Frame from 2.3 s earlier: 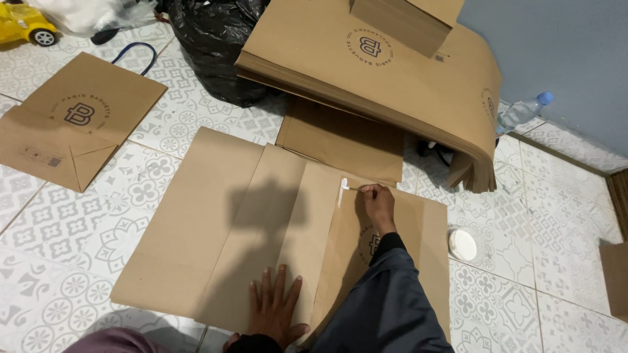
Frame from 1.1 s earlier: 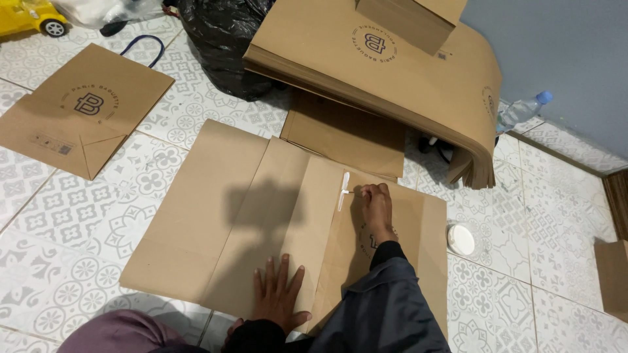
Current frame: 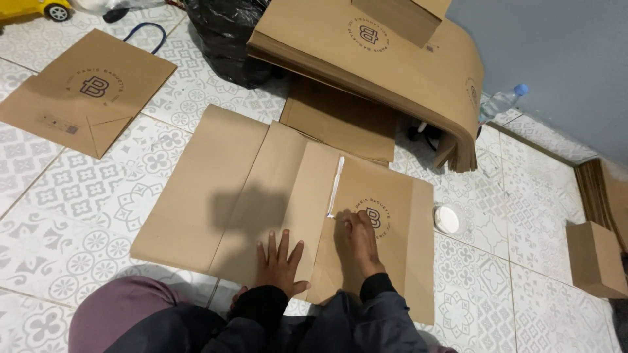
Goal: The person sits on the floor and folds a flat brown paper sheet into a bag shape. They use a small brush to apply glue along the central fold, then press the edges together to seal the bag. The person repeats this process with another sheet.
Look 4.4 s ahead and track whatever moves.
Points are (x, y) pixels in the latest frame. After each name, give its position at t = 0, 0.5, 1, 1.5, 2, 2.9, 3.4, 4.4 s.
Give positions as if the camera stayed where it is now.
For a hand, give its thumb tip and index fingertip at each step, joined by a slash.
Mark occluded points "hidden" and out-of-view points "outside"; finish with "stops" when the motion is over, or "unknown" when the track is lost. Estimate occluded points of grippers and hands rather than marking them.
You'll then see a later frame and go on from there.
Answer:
small glue brush: (341, 218) (343, 200) (344, 198) (333, 222) (329, 234) (331, 232) (326, 250) (340, 238)
right hand: (352, 221)/(347, 223) (359, 201)/(345, 201) (352, 207)/(341, 204) (335, 226)/(332, 236) (333, 248)/(330, 244) (332, 237)/(330, 234) (329, 261)/(327, 256) (350, 249)/(347, 244)

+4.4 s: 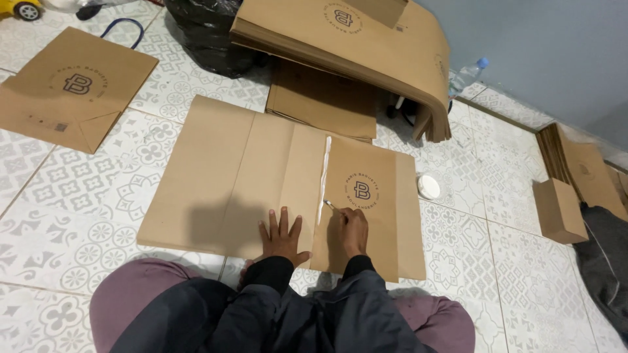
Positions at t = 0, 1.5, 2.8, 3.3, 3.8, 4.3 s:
small glue brush: (335, 208) (333, 214) (324, 254) (322, 261) (321, 264) (321, 268)
left hand: (311, 254)/(298, 218) (312, 258)/(303, 220) (314, 263)/(304, 218) (313, 265)/(306, 216) stops
right hand: (345, 217)/(342, 212) (343, 221)/(338, 218) (329, 265)/(328, 265) (326, 274)/(324, 269) (327, 279)/(322, 274) (328, 279)/(322, 276)

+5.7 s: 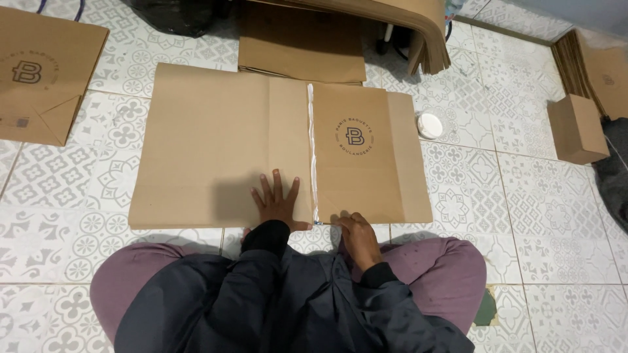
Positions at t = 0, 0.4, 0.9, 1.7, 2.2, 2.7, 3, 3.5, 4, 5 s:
small glue brush: (329, 224) (326, 192) (330, 209) (436, 140) (436, 132) stops
folded brown paper bag sheet with logo: (312, 150) (311, 152) (312, 151) (314, 153) (312, 154) (315, 154) (318, 155) (340, 154) (338, 151) (339, 147)
left hand: (310, 228)/(296, 178) (310, 228)/(296, 178) (310, 228)/(297, 178) (311, 229)/(298, 181) (306, 225)/(289, 180) (242, 183)/(209, 171) (229, 173)/(217, 163) (288, 191)/(277, 171) (302, 204)/(287, 179) (300, 140)/(285, 116)
right hand: (343, 225)/(337, 223) (338, 195)/(335, 194) (342, 206)/(338, 204) (435, 142)/(437, 138) (436, 156)/(448, 152) (349, 206)/(347, 189) (345, 207)/(345, 191) (344, 204)/(344, 190) (331, 200)/(331, 184) (307, 195)/(312, 169)

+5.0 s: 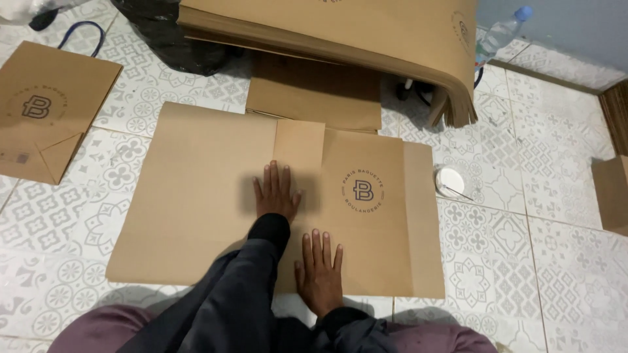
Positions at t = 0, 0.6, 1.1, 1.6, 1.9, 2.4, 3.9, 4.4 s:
left hand: (300, 192)/(287, 167) (298, 148)/(284, 124) (291, 190)/(277, 165) (291, 205)/(276, 181) (290, 205)/(273, 179) (290, 204)/(274, 179) (294, 209)/(280, 183) (293, 210)/(286, 184)
right hand: (297, 263)/(306, 236) (295, 259)/(303, 231) (296, 234)/(304, 214) (296, 158)/(307, 141) (297, 141)/(308, 124) (288, 138)/(298, 120) (299, 225)/(309, 203) (310, 145)/(320, 131)

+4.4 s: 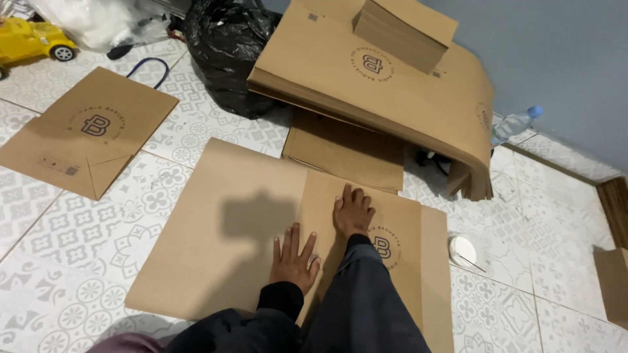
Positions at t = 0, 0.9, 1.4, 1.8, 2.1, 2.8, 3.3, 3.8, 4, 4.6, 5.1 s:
folded brown paper bag sheet with logo: (358, 261) (356, 268) (361, 264) (360, 269) (360, 269) (362, 273) (361, 275) (359, 263) (357, 273) (361, 277) (344, 244)
left hand: (317, 260)/(314, 234) (317, 263)/(312, 236) (321, 265)/(314, 236) (307, 312)/(297, 282) (306, 329)/(292, 295) (313, 337)/(309, 305) (314, 344)/(309, 312) (307, 323)/(291, 287) (288, 315)/(286, 300) (282, 328)/(287, 293) (267, 291)/(268, 260)
right hand: (339, 199)/(348, 186) (336, 217)/(346, 199) (316, 322)/(327, 296) (313, 324)/(324, 299) (313, 331)/(324, 301) (322, 344)/(325, 313) (319, 308)/(328, 281) (417, 336)/(423, 326) (419, 342)/(422, 334) outside/(427, 339) (408, 314)/(411, 305)

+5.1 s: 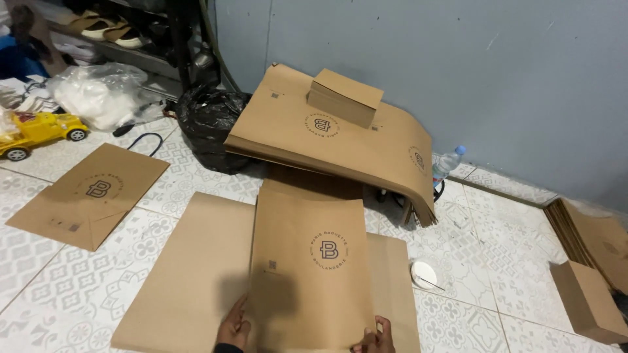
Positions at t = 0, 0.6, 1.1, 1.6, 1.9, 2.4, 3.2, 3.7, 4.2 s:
folded brown paper bag sheet with logo: (311, 270) (307, 222) (311, 195) stops
left hand: (245, 321)/(246, 292) (245, 251)/(236, 250) (261, 193)/(251, 192) (263, 181)/(256, 186) (262, 188)/(261, 193) (269, 215)/(259, 204) (226, 335)/(227, 316) outside/(259, 337) (266, 322)/(260, 319)
right hand: (370, 328)/(373, 320) (352, 280)/(361, 271) (349, 226)/(361, 217) (346, 211)/(359, 203) (345, 211)/(355, 204) (348, 242)/(352, 234) outside (294, 315)/(294, 304) (282, 227)/(286, 212)

